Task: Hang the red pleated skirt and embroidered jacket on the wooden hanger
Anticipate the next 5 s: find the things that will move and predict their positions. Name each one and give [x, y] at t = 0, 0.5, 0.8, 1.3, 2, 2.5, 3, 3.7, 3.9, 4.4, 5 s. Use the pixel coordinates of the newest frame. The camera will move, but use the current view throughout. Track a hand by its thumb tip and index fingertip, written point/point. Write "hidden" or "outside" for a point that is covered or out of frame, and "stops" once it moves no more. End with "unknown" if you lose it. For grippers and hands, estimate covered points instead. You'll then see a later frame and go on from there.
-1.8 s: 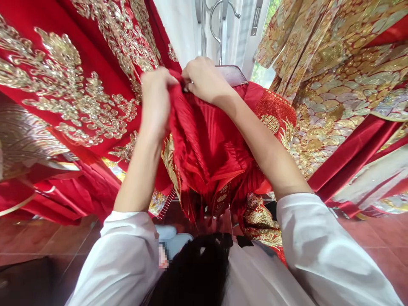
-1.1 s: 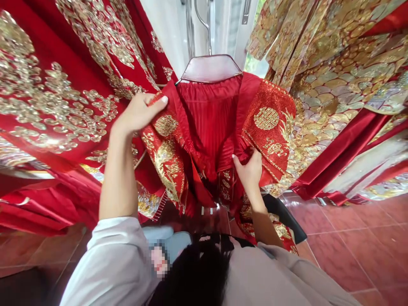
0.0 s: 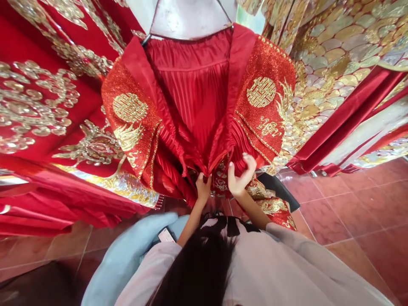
left hand: [209, 175]/[208, 176] [208, 183]/[209, 181] [207, 181]/[210, 181] [207, 163]/[208, 165] [208, 168]/[209, 173] [204, 170]/[204, 167] [193, 167]/[199, 172] [202, 172]/[207, 174] [207, 176]/[213, 184] [198, 172]/[202, 173] [195, 172]/[183, 176]
right hand: [230, 165]/[233, 161] [209, 182]/[209, 187] [208, 164]/[207, 172] [205, 158]/[205, 165] [201, 161]/[202, 166] [202, 170]/[204, 177] [204, 163]/[209, 164] [210, 175]/[209, 182] [207, 173]/[202, 175] [203, 177]/[202, 181] [202, 180]/[202, 185]

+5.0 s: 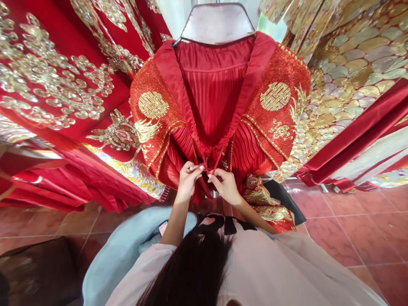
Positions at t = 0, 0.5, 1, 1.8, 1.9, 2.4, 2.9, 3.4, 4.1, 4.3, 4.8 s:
red pleated skirt: [217, 123] [216, 127] [218, 128] [218, 131] [218, 131] [216, 131] stops
left hand: [203, 167]/[191, 170] [180, 170]/[176, 168] [219, 161]/[217, 165] [119, 111]/[122, 130] [143, 114]/[140, 120] [204, 122]/[206, 122] [206, 123]/[201, 120] [212, 114]/[205, 107] [186, 95]/[187, 97] [202, 83]/[200, 88] [213, 102]/[213, 105]
right hand: [209, 175]/[208, 181] [213, 175]/[215, 181] [223, 164]/[223, 170] [278, 126]/[272, 122] [269, 126]/[262, 124] [228, 112]/[221, 112] [225, 121]/[225, 123] [226, 112]/[241, 126] [236, 115]/[236, 118] [224, 83]/[216, 92] [217, 97]/[205, 89]

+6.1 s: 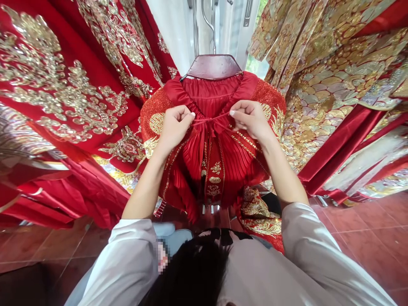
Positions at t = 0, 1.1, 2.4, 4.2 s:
red pleated skirt: [214, 144] [213, 141] [212, 134] [217, 132]
red gold-embroidered jacket: [261, 219] [261, 219] [261, 219] [206, 206]
left hand: [196, 118]/[189, 127] [171, 78]/[165, 98] [167, 107]/[153, 92] unknown
right hand: [226, 115]/[230, 118] [270, 77]/[263, 89] [275, 98]/[270, 102] [208, 189]/[204, 186]

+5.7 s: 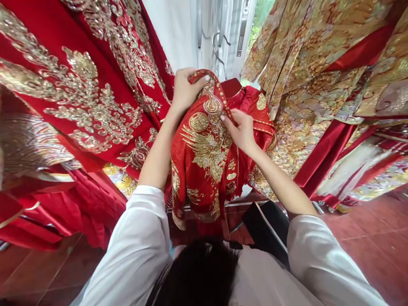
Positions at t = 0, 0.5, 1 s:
red pleated skirt: [252, 123] [252, 123] [244, 150]
red gold-embroidered jacket: [204, 153] [202, 166] [196, 169]
left hand: [205, 80]/[201, 88] [206, 105]/[199, 114] [206, 120]/[197, 121]
right hand: [220, 118]/[228, 130] [217, 117]/[213, 125] [230, 99]/[229, 101]

